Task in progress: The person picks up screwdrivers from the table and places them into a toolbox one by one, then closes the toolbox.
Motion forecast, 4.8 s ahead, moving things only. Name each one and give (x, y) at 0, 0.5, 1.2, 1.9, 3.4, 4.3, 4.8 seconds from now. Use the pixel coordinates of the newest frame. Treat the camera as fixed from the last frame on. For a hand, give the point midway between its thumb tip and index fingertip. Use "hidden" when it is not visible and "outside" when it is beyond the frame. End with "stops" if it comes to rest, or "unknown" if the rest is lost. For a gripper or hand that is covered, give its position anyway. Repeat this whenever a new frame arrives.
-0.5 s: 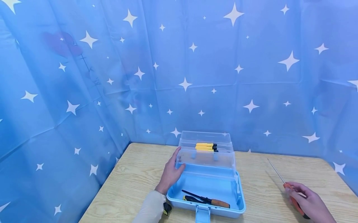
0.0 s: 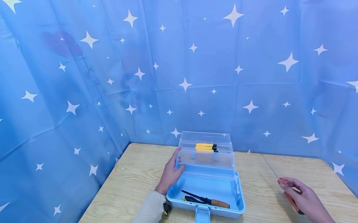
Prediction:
red and black handled screwdriver: (282, 183) (274, 178) (258, 176) (238, 176) (215, 182) (212, 187) (211, 190)
right hand: (285, 181) (277, 177) (260, 173) (241, 174) (218, 183) (215, 189) (214, 192)

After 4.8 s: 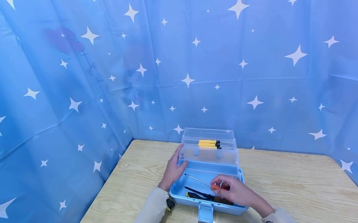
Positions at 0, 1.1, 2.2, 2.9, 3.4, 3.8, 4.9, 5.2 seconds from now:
red and black handled screwdriver: (214, 188) (214, 190) (214, 198) (215, 193) stops
left hand: (190, 152) (190, 152) (190, 152) (190, 152) (189, 150) (180, 145) stops
right hand: (217, 189) (216, 191) (218, 194) (218, 191) (232, 180) (250, 160) (243, 150) (243, 149)

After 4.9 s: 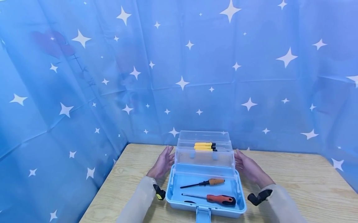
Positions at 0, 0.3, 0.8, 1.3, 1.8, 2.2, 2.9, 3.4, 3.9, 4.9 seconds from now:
left hand: (175, 146) (175, 147) (176, 146) (175, 145) (173, 141) (172, 138) (169, 139) (167, 141) (166, 145) (166, 157)
right hand: (239, 151) (238, 150) (240, 148) (241, 147) (241, 145) (243, 144) (247, 147) (250, 145) (253, 150) (256, 162)

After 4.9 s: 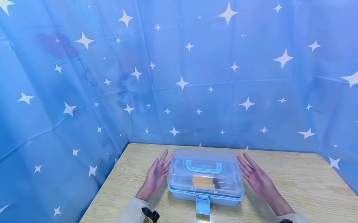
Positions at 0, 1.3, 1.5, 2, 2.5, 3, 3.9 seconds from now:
left hand: (166, 155) (171, 158) (175, 157) (197, 158) (203, 162) (203, 161) unknown
right hand: (254, 159) (245, 166) (237, 168) (212, 180) (202, 197) (204, 201) (208, 194)

